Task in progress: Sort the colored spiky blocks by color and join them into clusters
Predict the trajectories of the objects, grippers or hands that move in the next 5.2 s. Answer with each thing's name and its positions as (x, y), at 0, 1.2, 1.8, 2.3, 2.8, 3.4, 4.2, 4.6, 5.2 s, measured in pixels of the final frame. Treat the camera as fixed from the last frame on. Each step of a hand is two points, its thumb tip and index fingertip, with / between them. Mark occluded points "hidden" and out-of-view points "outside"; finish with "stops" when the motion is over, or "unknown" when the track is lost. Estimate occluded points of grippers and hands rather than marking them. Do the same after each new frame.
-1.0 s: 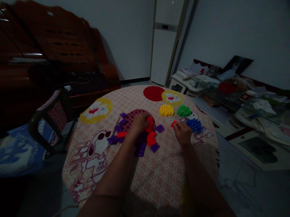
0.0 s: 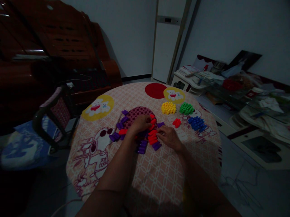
red spiky block: (153, 133) (156, 130) (159, 130) (179, 120) (178, 121) stops
red spiky block: (153, 139) (153, 139) (153, 139) (153, 139) (153, 139) (153, 139) (148, 142) (158, 131) (188, 122)
left hand: (149, 125)/(151, 124) (143, 116)/(145, 114) (123, 117)/(123, 117) (126, 119)/(125, 119) (126, 119)/(126, 119) (127, 119)/(127, 119) (129, 119)/(128, 118) (129, 118)/(129, 117) (130, 118)/(131, 117)
right hand: (157, 134)/(157, 134) (155, 132)/(157, 133) (160, 132)/(163, 136) (181, 121)/(182, 126) (175, 123)/(178, 127) (175, 124)/(177, 127) (149, 147)/(147, 140) (159, 133)/(159, 129) (191, 122)/(191, 119)

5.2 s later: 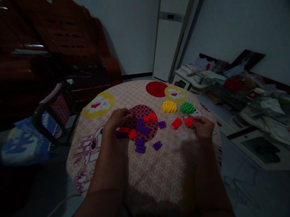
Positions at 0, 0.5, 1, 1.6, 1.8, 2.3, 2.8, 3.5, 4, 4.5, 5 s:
red spiky block: (189, 122) (184, 127) (182, 125) stops
red spiky block: (155, 118) (155, 118) (155, 118) (155, 118) (155, 118) (155, 120) (157, 123) (171, 123) (187, 125) (182, 126) (180, 127)
left hand: (131, 116)/(131, 115) (132, 116)/(131, 115) (132, 116)/(133, 115) (142, 116)/(142, 115) (151, 117)/(152, 114) (154, 120)/(157, 117) (154, 124)/(156, 122) (169, 126)/(169, 126) (162, 119)/(164, 118) (162, 119)/(164, 118) (142, 111)/(144, 110)
right hand: (192, 122)/(192, 119) (189, 124)/(186, 119) (183, 128)/(181, 121) (185, 125)/(182, 116) (187, 125)/(183, 117) (186, 124)/(182, 119) (186, 123)/(182, 119) (170, 126)/(168, 123) (187, 126)/(189, 126) (181, 128)/(183, 129) (185, 121)/(186, 125)

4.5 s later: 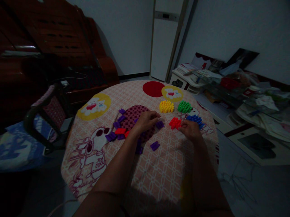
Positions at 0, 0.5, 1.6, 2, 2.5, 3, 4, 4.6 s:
red spiky block: (143, 119) (143, 119) (170, 123) (185, 124) (181, 125) (181, 125) hidden hidden
red spiky block: (149, 116) (149, 116) (149, 116) (149, 116) (149, 116) (150, 116) (168, 117) (171, 120)
left hand: (158, 119)/(160, 118) (139, 112)/(140, 110) (171, 124)/(171, 121) (165, 118)/(166, 117) (149, 110)/(150, 110) (150, 119)/(154, 114) (166, 118)/(168, 116) (169, 121)/(171, 116)
right hand: (179, 128)/(181, 128) (182, 121)/(183, 124) (170, 127)/(168, 123) (186, 124)/(187, 122) (182, 127)/(181, 124) (185, 124)/(183, 121) (185, 122)/(181, 119) (185, 123)/(181, 119)

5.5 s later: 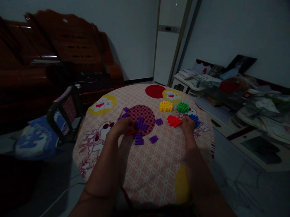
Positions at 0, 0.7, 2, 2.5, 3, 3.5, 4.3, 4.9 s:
red spiky block: (130, 131) (152, 122) (170, 122) stops
red spiky block: (123, 125) (123, 125) (123, 125) (123, 125) (123, 125) (123, 125) (121, 123) (159, 118)
left hand: (131, 130)/(132, 130) (151, 120)/(152, 120) (169, 127)/(169, 123) (170, 129)/(169, 121) (171, 127)/(168, 119) (155, 120)/(155, 116) (120, 125)/(122, 121) (156, 117)/(158, 113)

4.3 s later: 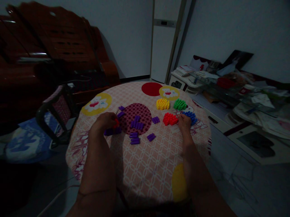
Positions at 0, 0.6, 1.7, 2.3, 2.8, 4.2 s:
red spiky block: (116, 123) (155, 117) (166, 119) hidden hidden hidden
purple spiky block: (139, 125) (139, 125) (139, 125) (139, 125) (138, 127) (179, 130)
left hand: (115, 125)/(117, 121) (152, 115)/(155, 112) (156, 112)/(159, 110) (126, 116)/(128, 114) (132, 120)/(134, 118) (138, 123)/(136, 118)
right hand: (179, 116)/(176, 117) (178, 116)/(176, 117) (179, 115)/(177, 119) (164, 119)/(162, 121) (141, 130)/(137, 126) (178, 131)/(179, 129)

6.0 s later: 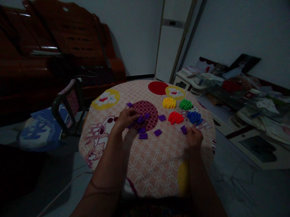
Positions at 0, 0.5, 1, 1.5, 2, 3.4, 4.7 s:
purple spiky block: (140, 120) (166, 128) (185, 130) (190, 131) (188, 132) stops
purple spiky block: (162, 118) (162, 118) (162, 118) (162, 118) (162, 118) (163, 117) (181, 128)
left hand: (139, 116)/(140, 114) (166, 127)/(167, 122) (168, 125)/(168, 123) (166, 124)/(166, 124) (164, 123)/(164, 123) (164, 120)/(164, 117) (185, 135)/(182, 126)
right hand: (188, 127)/(186, 131) (180, 129)/(177, 127) (186, 130)/(187, 130) (192, 132)/(192, 133) (195, 131)/(189, 132) stops

